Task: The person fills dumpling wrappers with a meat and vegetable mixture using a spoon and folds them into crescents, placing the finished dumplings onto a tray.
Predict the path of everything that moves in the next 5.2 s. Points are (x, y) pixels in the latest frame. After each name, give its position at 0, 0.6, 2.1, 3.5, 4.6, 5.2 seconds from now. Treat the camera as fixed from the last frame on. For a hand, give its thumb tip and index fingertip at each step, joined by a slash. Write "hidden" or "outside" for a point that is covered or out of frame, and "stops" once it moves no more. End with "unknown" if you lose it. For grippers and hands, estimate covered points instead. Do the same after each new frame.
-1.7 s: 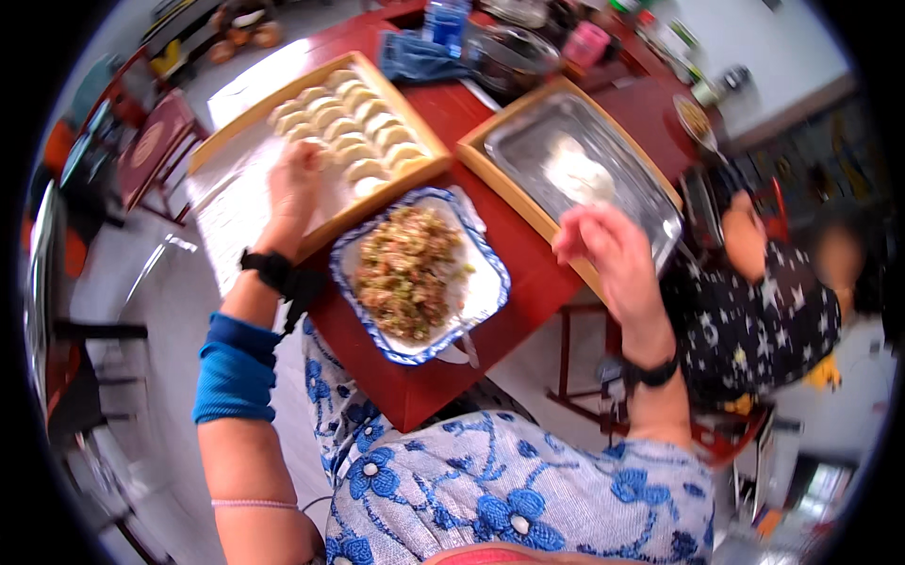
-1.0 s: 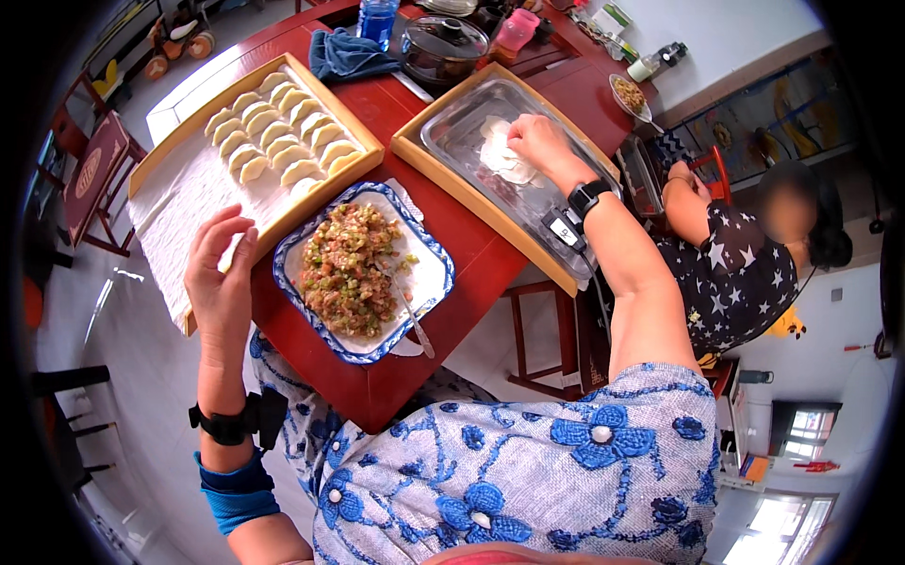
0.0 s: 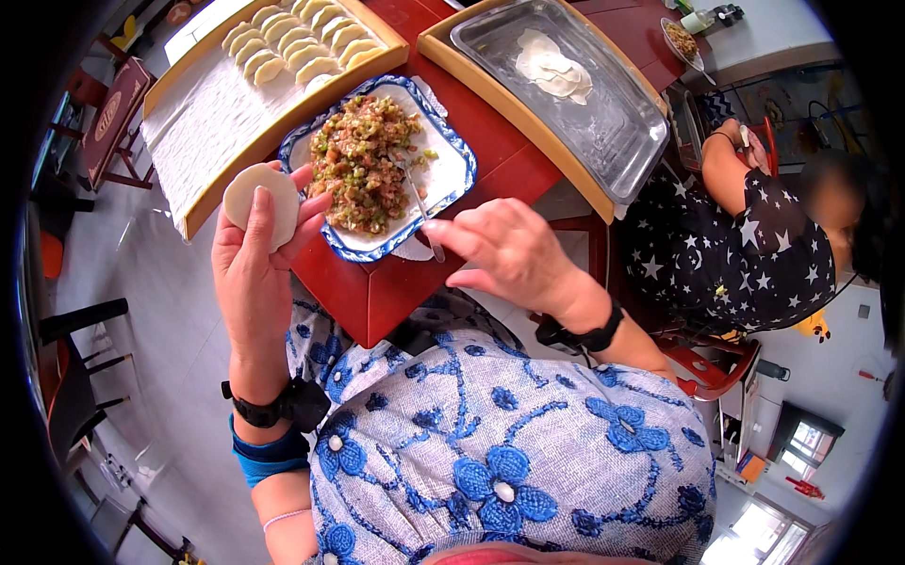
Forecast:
dumpling wrapper / dumpling: (260, 205) (272, 222) (323, 192) (326, 190) (373, 244) (364, 185)
metal spoon: (421, 209) (429, 215) (438, 139) (422, 185) (442, 259) (442, 259)
left hand: (258, 192)/(281, 168) (263, 210)/(284, 192) (285, 184)/(319, 160) (273, 184)/(323, 156) (299, 194)/(405, 196) (359, 232)/(330, 213)
right hand: (455, 274)/(433, 226) (448, 217)/(449, 203) (526, 130)/(495, 129) (446, 227)/(445, 202) (393, 234)/(388, 212) (408, 165)/(395, 153)

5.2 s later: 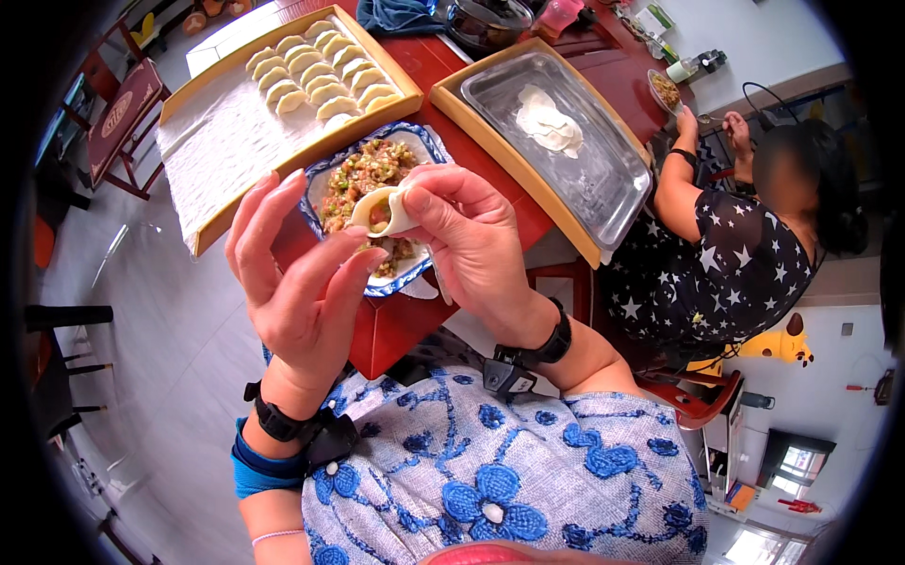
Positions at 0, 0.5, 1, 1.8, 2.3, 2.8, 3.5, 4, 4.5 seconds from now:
dumpling wrapper / dumpling: (385, 212) (364, 236) (364, 262) (340, 244) (378, 237) (383, 221) (388, 205) (381, 209) (391, 230)
left hand: (376, 253)/(358, 230) (401, 255)/(342, 169) (396, 289)/(371, 189) (289, 264)/(339, 157) (350, 259)/(379, 169) (368, 235)/(402, 193) (391, 222)/(347, 160) (387, 219)/(365, 188) (390, 237)/(396, 211)
right hand: (421, 198)/(411, 188) (391, 226)/(394, 208) (379, 280)/(379, 231) (371, 279)/(383, 223) (361, 278)/(348, 207) (389, 237)/(384, 234) (443, 152)/(365, 163) (447, 164)/(362, 173) (463, 164)/(352, 179)

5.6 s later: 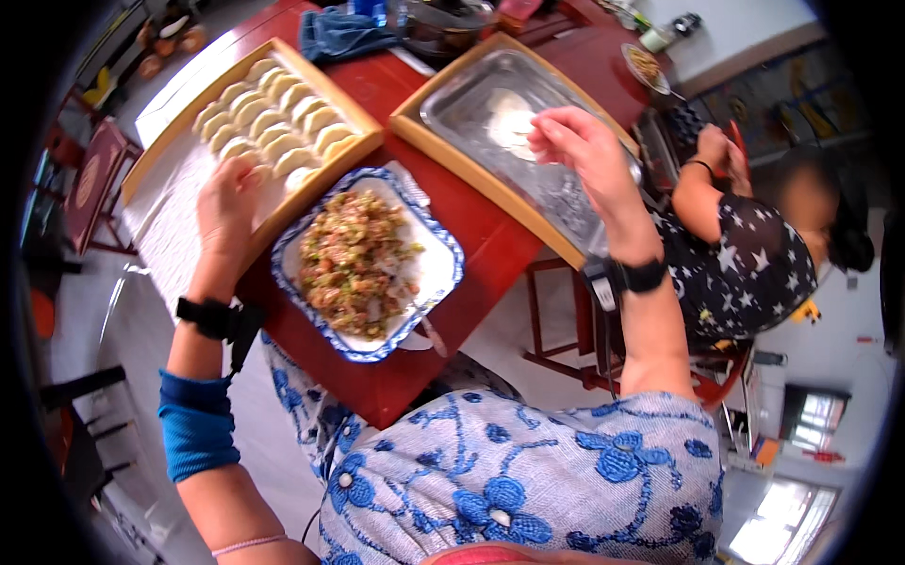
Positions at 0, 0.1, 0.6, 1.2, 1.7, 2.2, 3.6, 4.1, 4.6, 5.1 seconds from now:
dumpling wrapper / dumpling: hidden hidden (515, 132) (514, 129) (505, 139) (282, 313) (301, 318) (309, 310) (332, 281) (331, 275)
metal spoon: hidden hidden hidden hidden hidden (422, 317) (431, 270) (446, 254) (408, 266) (360, 323)
left hand: (256, 175)/(252, 170) (258, 171)/(254, 167) (254, 196)/(248, 175) (366, 287)/(375, 266) (377, 304)/(397, 276) (275, 311)/(284, 275) (291, 323)/(296, 288) (281, 311)/(301, 278) (289, 279)/(319, 248) (288, 278)/(322, 244)
right hand: (550, 127)/(536, 127) (542, 136)/(539, 132) (531, 134)/(534, 131) (529, 132)/(530, 129) (531, 129)/(520, 123) (458, 311)/(433, 299) (461, 257)/(446, 259) (488, 248)/(469, 244) (456, 285)/(437, 270) (397, 371)/(377, 362)

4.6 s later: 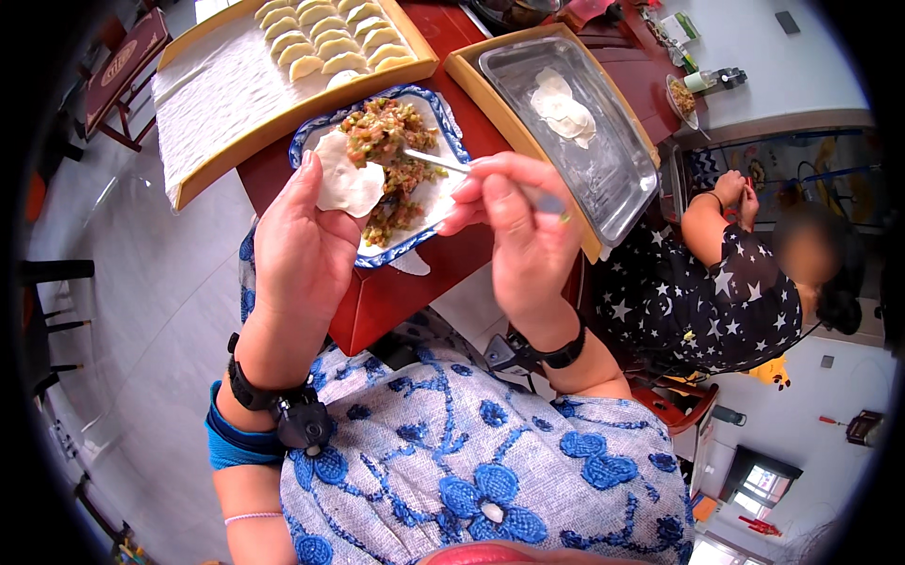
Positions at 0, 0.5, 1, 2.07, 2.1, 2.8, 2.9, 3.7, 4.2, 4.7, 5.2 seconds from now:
dumpling wrapper / dumpling: (346, 177) (345, 174) (341, 172) (333, 178) (335, 178) (368, 229) (366, 233) (334, 204) (360, 239) stops
metal spoon: (441, 162) (368, 216) (383, 199) (404, 191) (405, 189) hidden hidden hidden hidden (417, 204) (417, 204)
left hand: (306, 154)/(346, 138) (303, 160)/(348, 138) (295, 155)/(346, 131) (257, 151)/(342, 131) (257, 150)/(346, 132) (328, 169)/(402, 186) (292, 158)/(408, 187) (396, 273)/(357, 118) (354, 296)/(363, 150) (319, 265)/(354, 155) (325, 267)/(385, 197)
right hand: (492, 183)/(475, 166) (395, 277)/(381, 253) (401, 252)/(395, 236) (403, 247)/(407, 211) (403, 245)/(408, 210) (386, 249)/(391, 229) (385, 239)/(392, 217) (378, 199)/(385, 178) (355, 284)/(362, 193) (321, 284)/(324, 195) (343, 265)/(335, 249)

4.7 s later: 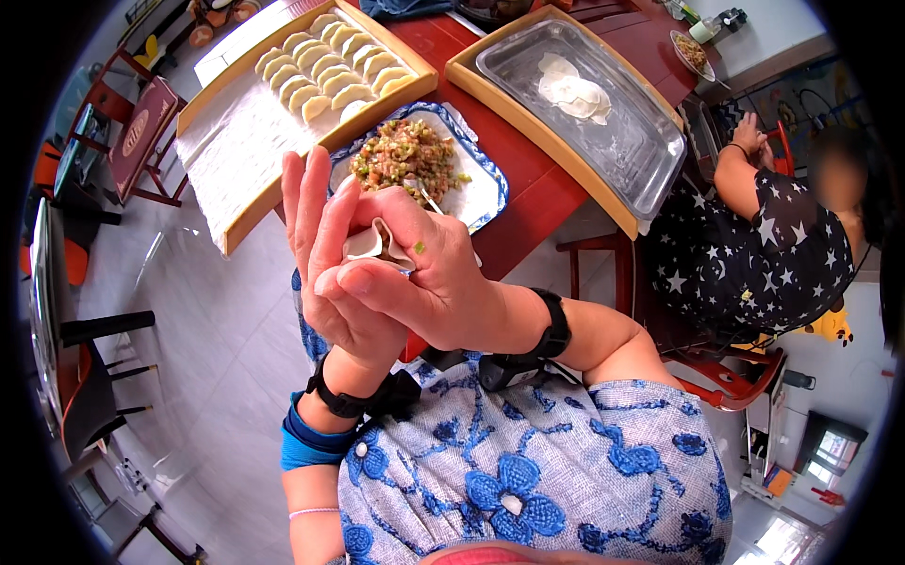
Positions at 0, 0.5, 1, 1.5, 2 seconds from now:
dumpling wrapper / dumpling: (376, 249) (383, 245) (389, 241) (392, 229) (312, 121)
left hand: (338, 274)/(359, 178) (350, 277)/(396, 209) (430, 278)/(357, 138) (358, 207)/(370, 197) (315, 116)/(314, 115)
right hand: (345, 291)/(342, 217) (367, 274)/(362, 261) (464, 143)/(353, 177) (485, 138)/(369, 164) (546, 165)/(532, 157)

